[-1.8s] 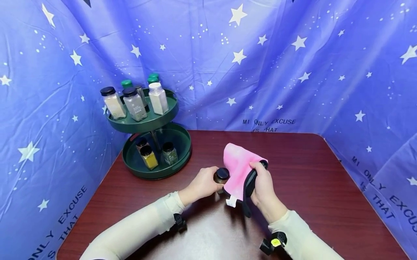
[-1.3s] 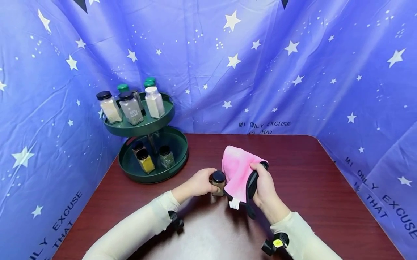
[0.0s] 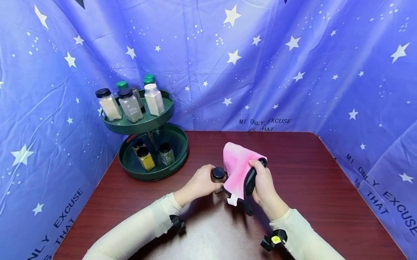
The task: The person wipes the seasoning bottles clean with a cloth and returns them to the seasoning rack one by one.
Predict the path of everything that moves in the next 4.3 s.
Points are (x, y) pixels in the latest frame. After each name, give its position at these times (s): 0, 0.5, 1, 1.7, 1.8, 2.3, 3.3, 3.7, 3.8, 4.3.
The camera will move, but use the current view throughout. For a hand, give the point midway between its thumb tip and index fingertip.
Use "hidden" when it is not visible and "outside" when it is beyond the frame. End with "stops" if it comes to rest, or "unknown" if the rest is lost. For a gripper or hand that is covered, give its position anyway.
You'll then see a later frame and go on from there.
pink cloth with black backing: (241, 173) (230, 175) (228, 181) (229, 182) (230, 181) (230, 182) (244, 172) stops
right hand: (255, 163) (242, 165) (239, 173) (240, 173) (241, 171) (241, 174) (256, 161) (257, 161) stops

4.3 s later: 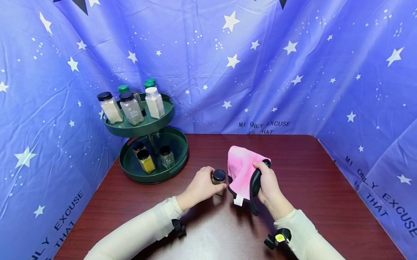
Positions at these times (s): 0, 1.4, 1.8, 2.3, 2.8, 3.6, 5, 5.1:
pink cloth with black backing: (246, 173) (230, 181) (227, 185) (231, 180) (233, 179) (233, 178) (242, 177) (242, 177)
right hand: (258, 164) (240, 172) (237, 178) (242, 173) (243, 170) (244, 168) (254, 167) (254, 167)

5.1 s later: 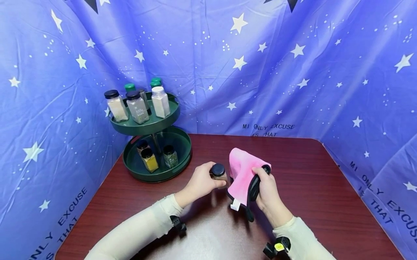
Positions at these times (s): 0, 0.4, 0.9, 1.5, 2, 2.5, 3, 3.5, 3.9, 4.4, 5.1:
black-capped jar of brown seasoning: (220, 176) (217, 168) (218, 169) (220, 169) (216, 164) (217, 166) (214, 161) (216, 164) (222, 166) (224, 163) (207, 148)
pink cloth with black backing: (246, 178) (242, 180) (239, 180) (239, 180) (237, 184) (241, 178) (230, 181) (241, 181) stops
left hand: (228, 177) (227, 171) (227, 170) (228, 171) (225, 166) (224, 167) (224, 164) (225, 166) (231, 168) (233, 166) (215, 148)
right hand: (258, 169) (254, 171) (252, 170) (249, 170) (252, 173) (253, 169) (245, 172) (255, 171) (250, 169) (254, 170) (259, 171)

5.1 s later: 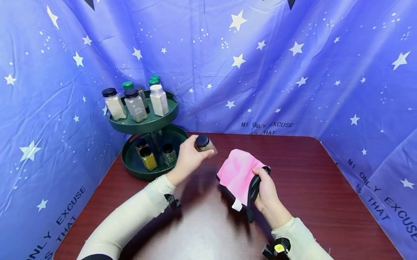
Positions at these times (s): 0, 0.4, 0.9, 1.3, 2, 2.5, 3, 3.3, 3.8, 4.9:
black-capped jar of brown seasoning: (206, 147) (197, 141) (189, 137) (184, 134) (181, 142) (181, 143) (182, 143) (181, 144) (181, 144) (181, 139)
pink cloth with black backing: (241, 178) (242, 179) (242, 180) (240, 181) (237, 182) (238, 181) (239, 183) (244, 183) (253, 181) (244, 189)
left hand: (214, 147) (203, 141) (195, 136) (189, 132) (186, 139) (187, 142) (186, 142) (187, 137) (185, 131) (196, 135)
right hand: (258, 169) (258, 170) (257, 170) (255, 172) (252, 173) (252, 172) (254, 174) (257, 174) (266, 173) (250, 179)

